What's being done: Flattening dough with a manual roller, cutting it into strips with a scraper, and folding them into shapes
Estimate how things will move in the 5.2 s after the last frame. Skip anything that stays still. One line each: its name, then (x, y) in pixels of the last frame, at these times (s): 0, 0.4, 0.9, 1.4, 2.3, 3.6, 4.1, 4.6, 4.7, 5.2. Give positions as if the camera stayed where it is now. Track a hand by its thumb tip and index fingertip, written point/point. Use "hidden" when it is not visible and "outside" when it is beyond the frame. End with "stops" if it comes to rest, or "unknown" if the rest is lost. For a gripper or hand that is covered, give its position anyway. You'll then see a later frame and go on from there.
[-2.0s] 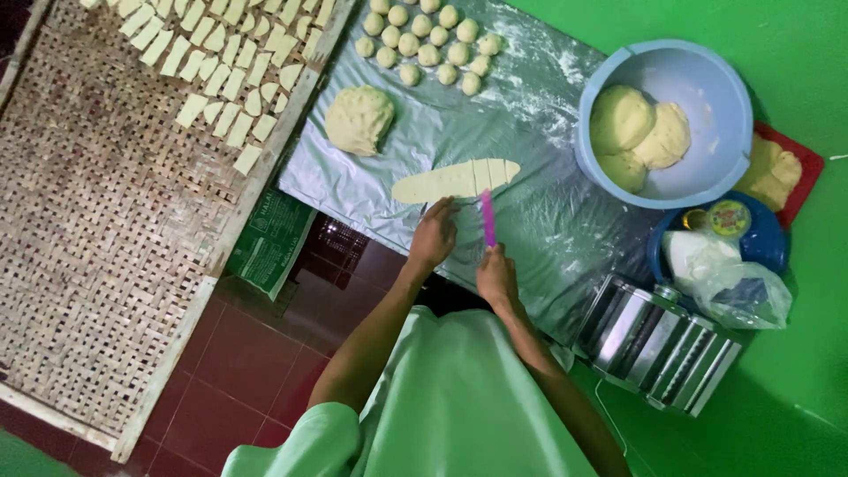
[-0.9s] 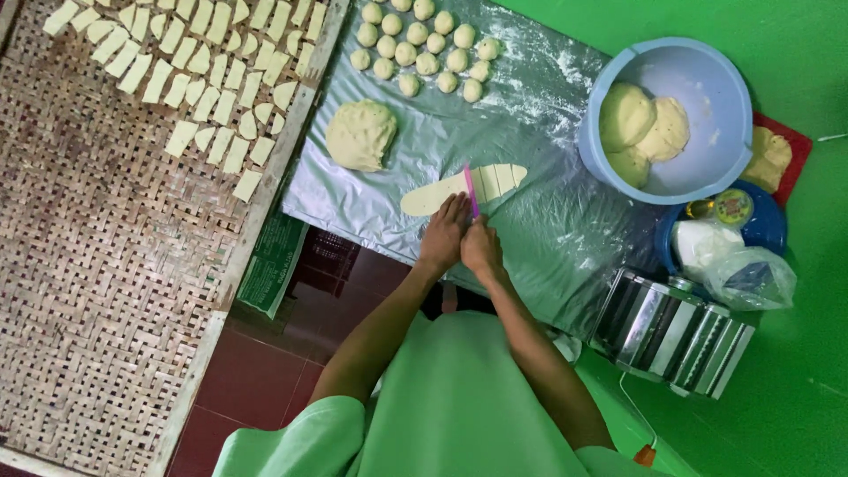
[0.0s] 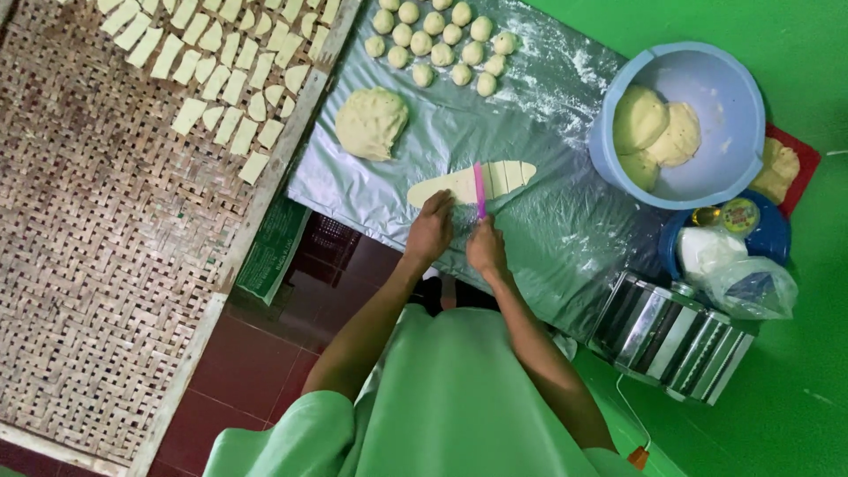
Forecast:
purple plastic scraper: (480, 193) (479, 195) (479, 206) (481, 228) (462, 197) (463, 194) (465, 206) (465, 205) (464, 197) (467, 217)
left hand: (448, 217)/(451, 201) (446, 219)/(452, 199) (443, 224)/(448, 200) (444, 227)/(449, 199) (442, 232)/(450, 205) (432, 225)/(441, 204) (431, 226)/(436, 207) stops
right hand: (479, 226)/(480, 225) (479, 229)/(480, 230) (476, 240)/(478, 238) (483, 263)/(485, 260) (462, 232)/(465, 227) (458, 232)/(463, 226) (462, 240)/(464, 241) (458, 248)/(465, 239) (458, 238)/(463, 232) (463, 254)/(467, 250)

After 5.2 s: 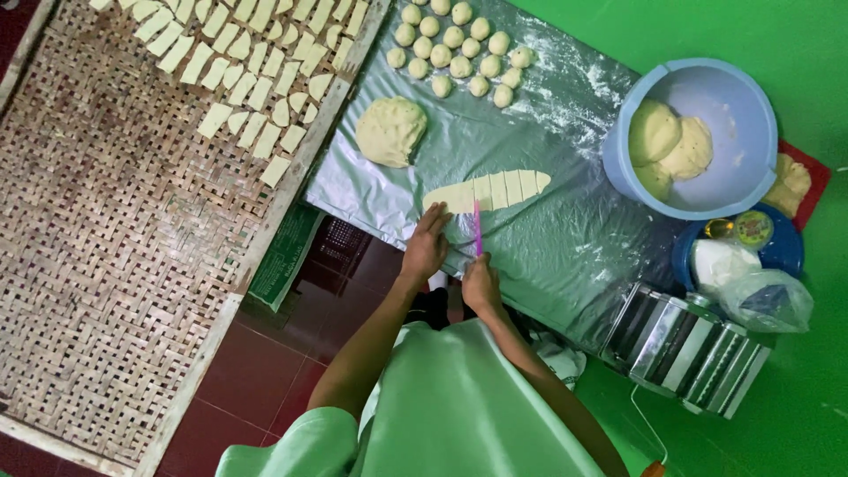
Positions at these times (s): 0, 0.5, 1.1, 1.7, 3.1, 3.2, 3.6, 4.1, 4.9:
purple plastic scraper: (478, 229) (474, 216) (458, 210) (459, 206) (455, 211) (455, 207) (453, 219) (452, 238) (437, 214)
left hand: (438, 239)/(451, 215) (439, 236)/(449, 217) (445, 234)/(454, 208) (446, 233)/(455, 208) (425, 237)/(432, 212) (425, 237)/(431, 212) (421, 239)/(427, 211) (414, 237)/(422, 212) (413, 238)/(425, 210)
right hand: (475, 265)/(478, 262) (469, 257)/(473, 250) (455, 244)/(459, 241) (451, 243)/(458, 237) (445, 253)/(455, 243) (447, 245)/(453, 237) (445, 263)/(453, 251) (445, 273)/(450, 271) (433, 243)/(437, 247)

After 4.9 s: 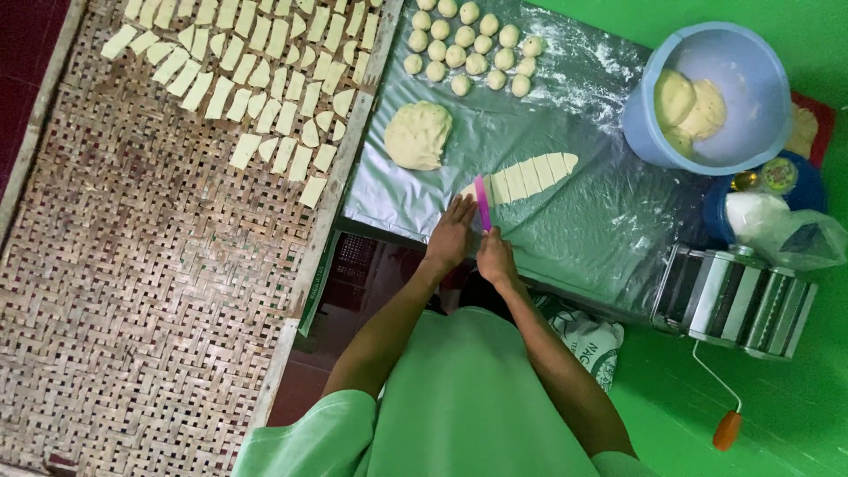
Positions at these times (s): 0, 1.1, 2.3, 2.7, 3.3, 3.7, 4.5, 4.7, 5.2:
purple plastic scraper: (484, 205) (484, 199) (494, 227) (584, 239) (614, 199) (625, 183) (621, 195) (620, 198) (617, 205)
rounded dough end piece: (466, 193) (466, 193) (466, 193) (484, 204) (501, 185) (513, 180) (505, 182) (498, 183) (417, 188)
pointed dough end piece: (570, 162) (570, 162) (570, 162) (570, 162) (570, 162) (570, 162) (584, 160) (587, 158) (537, 150)
left hand: (468, 232)/(476, 203) (462, 236)/(468, 213) (464, 238)/(469, 217) (475, 212)/(472, 202) (484, 196)/(480, 191) (492, 196)/(485, 194) (484, 199)/(476, 189) (481, 199)/(473, 188) (426, 195)/(430, 183)
right hand: (485, 234)/(487, 238) (477, 239)/(489, 224) (494, 256)/(490, 262) (574, 260)/(577, 264) (596, 234)/(615, 230) (606, 206)/(625, 196) (589, 159)/(593, 156) (597, 155)/(594, 151) (548, 144)/(546, 131)

